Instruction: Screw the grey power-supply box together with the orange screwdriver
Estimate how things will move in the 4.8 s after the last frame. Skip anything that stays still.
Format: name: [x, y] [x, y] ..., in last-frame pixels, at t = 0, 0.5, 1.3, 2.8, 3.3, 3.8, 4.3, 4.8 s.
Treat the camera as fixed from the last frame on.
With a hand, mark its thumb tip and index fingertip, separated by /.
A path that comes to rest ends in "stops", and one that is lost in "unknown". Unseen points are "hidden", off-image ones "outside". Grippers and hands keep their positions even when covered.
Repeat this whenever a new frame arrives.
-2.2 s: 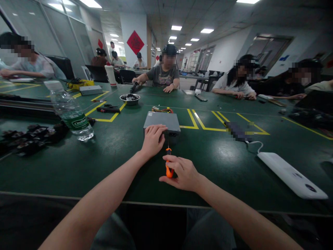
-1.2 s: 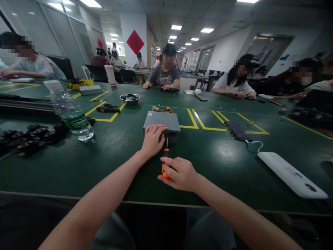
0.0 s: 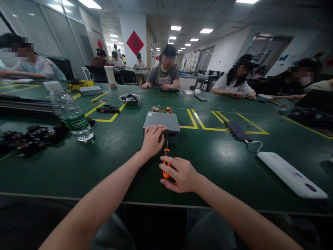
orange and black screwdriver: [166, 156] [166, 156] [166, 156] [167, 158] [165, 158] [168, 156] [171, 155] [177, 154]
right hand: [162, 180]/[161, 168] [162, 182]/[160, 168] [161, 179]/[159, 167] [161, 181]/[162, 170] [161, 181]/[161, 170] [161, 180]/[161, 169] [169, 173]/[166, 166] [178, 160]/[177, 154]

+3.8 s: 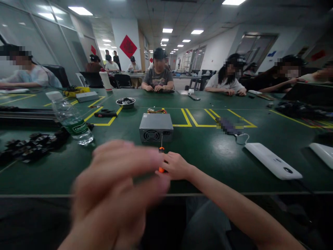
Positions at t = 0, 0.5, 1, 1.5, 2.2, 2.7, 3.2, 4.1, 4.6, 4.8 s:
orange and black screwdriver: [162, 151] [164, 150] [169, 149] [168, 149] [164, 151] [164, 151] [164, 150] [166, 149] [164, 152] [162, 151]
left hand: [160, 157]/[161, 145] [155, 137]/[157, 124] stops
right hand: [157, 173]/[156, 164] [162, 166]/[160, 160] [169, 154]/[169, 149] [168, 154]/[166, 149] [162, 161]/[165, 152] [164, 161]/[166, 152] [164, 162]/[166, 152] [166, 157]/[169, 149] [159, 160]/[167, 157] [157, 157]/[162, 156]

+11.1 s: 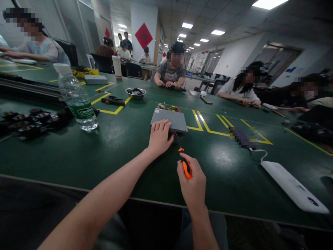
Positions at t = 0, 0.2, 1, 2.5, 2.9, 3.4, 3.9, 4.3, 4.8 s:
orange and black screwdriver: [183, 156] [183, 156] [187, 163] [190, 159] [186, 157] [185, 156] [182, 152] [186, 150] [183, 153]
left hand: [172, 135]/[172, 124] [172, 136]/[173, 124] [176, 137]/[176, 135] [172, 137]/[176, 137] [170, 135]/[176, 134] [170, 131]/[174, 126] stops
right hand: [181, 163]/[180, 155] [181, 163]/[181, 155] [185, 172]/[184, 164] [195, 162]/[192, 158] [187, 162]/[187, 157] [184, 162]/[185, 156] [180, 158]/[183, 152] [188, 151]/[186, 152] [182, 157]/[184, 156]

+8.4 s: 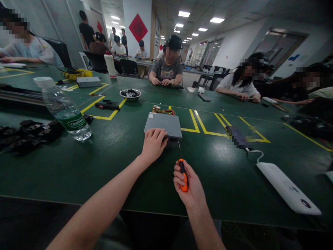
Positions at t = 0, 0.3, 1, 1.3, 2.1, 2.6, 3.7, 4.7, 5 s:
orange and black screwdriver: [182, 165] [183, 165] [181, 164] [183, 165] [181, 165] [183, 166] [188, 161] stops
right hand: [183, 163]/[180, 162] [183, 165]/[181, 162] [182, 165]/[179, 161] [183, 165]/[180, 163] [180, 166]/[181, 165] [184, 166]/[182, 164] [187, 173]/[191, 160] [185, 174]/[185, 162] [187, 174]/[192, 165]

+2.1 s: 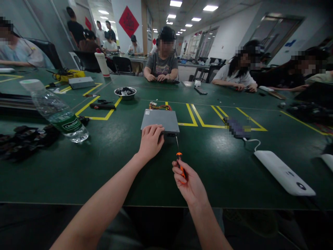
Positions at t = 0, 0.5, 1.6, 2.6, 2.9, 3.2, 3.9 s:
orange and black screwdriver: [180, 159] [181, 159] [186, 155] [184, 154] [187, 155] [187, 156] [177, 154]
right hand: [179, 160]/[179, 159] [182, 159]/[180, 158] [185, 166]/[188, 153] [183, 167]/[182, 155] [186, 167]/[190, 158] [189, 169]/[192, 159] [178, 167]/[181, 157]

